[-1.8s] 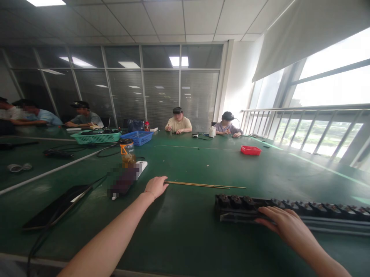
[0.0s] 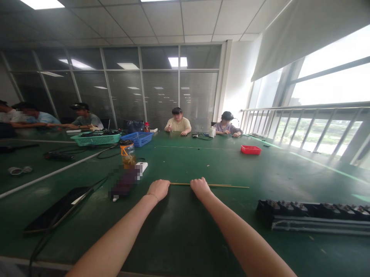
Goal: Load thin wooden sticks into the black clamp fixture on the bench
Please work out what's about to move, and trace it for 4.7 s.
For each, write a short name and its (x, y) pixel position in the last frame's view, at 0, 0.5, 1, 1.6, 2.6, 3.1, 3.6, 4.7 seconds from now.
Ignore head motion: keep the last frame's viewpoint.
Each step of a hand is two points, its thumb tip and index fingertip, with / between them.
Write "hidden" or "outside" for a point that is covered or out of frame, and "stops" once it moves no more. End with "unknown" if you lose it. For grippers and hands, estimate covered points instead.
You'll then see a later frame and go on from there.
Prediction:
long black clamp fixture: (315, 216) (315, 216) (315, 216) (315, 216) (315, 216) (325, 218) (297, 213) (265, 208)
thin wooden stick: hidden (262, 167) (319, 204) (319, 205) (322, 205) (322, 205) (322, 205) (229, 194)
thin wooden stick: hidden (253, 169) (311, 204) (312, 204) (223, 193) stops
thin wooden stick: hidden (245, 170) (302, 203) (303, 204) (210, 192) stops
left hand: (168, 185)/(170, 187) (170, 185)/(172, 186) (172, 185)/(173, 186) (173, 185)/(173, 185) (173, 186)/(173, 184) (172, 186)/(173, 185) (173, 186)/(174, 186) (188, 190)/(187, 190)

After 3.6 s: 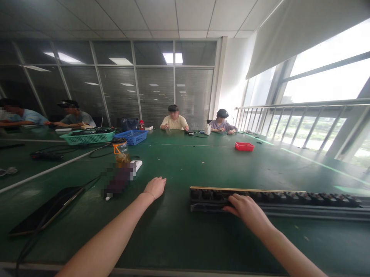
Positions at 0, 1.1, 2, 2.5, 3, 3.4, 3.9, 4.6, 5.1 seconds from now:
long black clamp fixture: (277, 204) (252, 201) stops
thin wooden stick: (249, 190) (218, 188) (219, 177) (205, 179) stops
thin wooden stick: (240, 190) (240, 190) (240, 190) (240, 190) (240, 190) (214, 188) (206, 164) (197, 180) (195, 179)
left hand: (165, 183)/(166, 183) (177, 186)/(177, 186) (178, 175)/(177, 177) (171, 177)/(171, 180) (175, 175)/(175, 176) (177, 187)/(177, 188) (174, 167)/(175, 170) (171, 180)/(171, 182) (176, 173)/(176, 174)
right hand: (224, 206)/(232, 208) (198, 205)/(199, 198) stops

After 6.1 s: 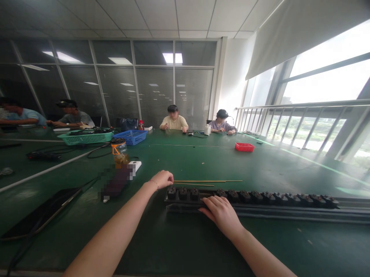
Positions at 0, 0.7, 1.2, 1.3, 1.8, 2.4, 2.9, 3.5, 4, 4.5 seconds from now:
long black clamp fixture: (256, 204) (256, 204) (256, 204) (256, 204) (263, 206) (299, 207) (304, 209) stops
thin wooden stick: (207, 181) (207, 181) (207, 181) (207, 181) (207, 181) (207, 181) (205, 181) (209, 182) (289, 176) (307, 198)
thin wooden stick: (198, 181) (198, 181) (198, 181) (198, 181) (198, 181) (198, 181) (194, 181) (197, 182) (274, 179) (296, 197)
thin wooden stick: (194, 184) (193, 180) (190, 181) (190, 181) (190, 181) (190, 181) (188, 180) (191, 180) (265, 177) (284, 195)
left hand: (172, 184)/(172, 185) (172, 180)/(175, 181) (163, 183)/(163, 178) (162, 183)/(164, 179) (161, 184)/(167, 178) (162, 185)/(167, 179) (162, 184)/(168, 179) (160, 180)/(163, 175) stops
right hand: (202, 209)/(203, 202) (202, 209)/(202, 203) (203, 209)/(203, 202) (202, 209)/(203, 203) (207, 211)/(208, 205) (288, 218)/(283, 209) (197, 185)/(193, 180) (190, 185)/(190, 179) (285, 182)/(260, 172) (303, 209)/(279, 193)

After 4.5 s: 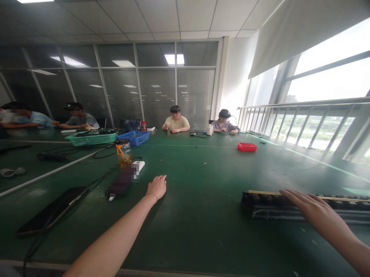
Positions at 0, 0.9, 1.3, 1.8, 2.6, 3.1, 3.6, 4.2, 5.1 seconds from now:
long black clamp fixture: (306, 208) (306, 208) (306, 208) (306, 208) (301, 206) (261, 202) stops
thin wooden stick: (306, 196) (307, 196) (302, 196) (302, 196) (302, 196) (302, 196) (223, 189) (221, 187) (208, 181)
thin wooden stick: (295, 195) (298, 195) (221, 189) stops
thin wooden stick: (286, 194) (289, 195) (208, 188) stops
left hand: (165, 181)/(166, 177) (166, 181)/(167, 179) (166, 182)/(167, 179) (166, 182)/(167, 179) (166, 182)/(168, 180) (166, 182)/(167, 179) (188, 183)/(185, 183) (188, 185)/(185, 184) (173, 179)/(174, 182)
right hand: (305, 208)/(281, 192) (305, 208)/(285, 192) (298, 206)/(283, 191) (301, 208)/(286, 190) (256, 210)/(263, 211) (204, 206)/(210, 205) (205, 205)/(208, 202) stops

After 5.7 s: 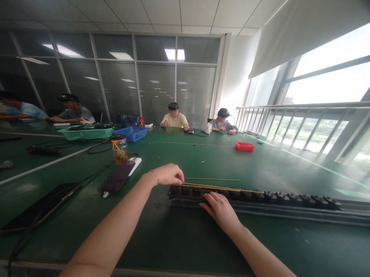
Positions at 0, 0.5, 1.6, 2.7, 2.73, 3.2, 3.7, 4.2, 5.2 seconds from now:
long black clamp fixture: (257, 202) (257, 202) (257, 202) (270, 205) (272, 205) (299, 206) (302, 208) stops
thin wooden stick: (206, 179) (206, 179) (206, 179) (202, 178) (202, 178) (202, 179) (201, 180) (202, 179) (298, 196)
thin wooden stick: (220, 188) (202, 177) (198, 179) (195, 178) (194, 178) (195, 178) (194, 180) (195, 180) (289, 195)
thin wooden stick: (206, 187) (206, 187) (210, 173) (190, 178) (190, 178) (190, 178) (190, 180) (190, 180) (280, 193)
left hand: (182, 185)/(183, 186) (171, 175)/(172, 176) (182, 175)/(182, 176) (167, 177)/(170, 178) (167, 177)/(170, 179) (167, 177)/(168, 180) (168, 179)/(170, 180) (168, 179)/(169, 181) (164, 175)/(165, 178)
right hand: (202, 203)/(203, 198) (202, 203)/(203, 199) (201, 203)/(202, 198) (216, 207)/(217, 203) (220, 208)/(220, 204) (284, 215)/(282, 212) (212, 182)/(210, 182) (175, 188)/(176, 181) (295, 206)/(274, 191)

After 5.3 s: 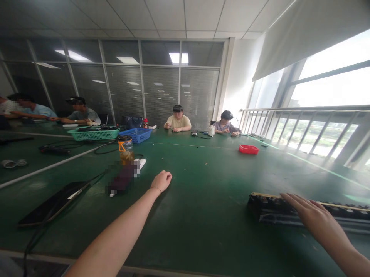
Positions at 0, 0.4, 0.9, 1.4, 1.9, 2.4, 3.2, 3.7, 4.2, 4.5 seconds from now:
right hand: (303, 213)/(281, 196) (306, 215)/(285, 194) (309, 214)/(286, 195) (310, 215)/(288, 195) (310, 217)/(291, 198) (309, 212)/(290, 194) (310, 214)/(287, 194) (306, 211)/(288, 192) (299, 215)/(298, 212) (280, 216)/(283, 215)

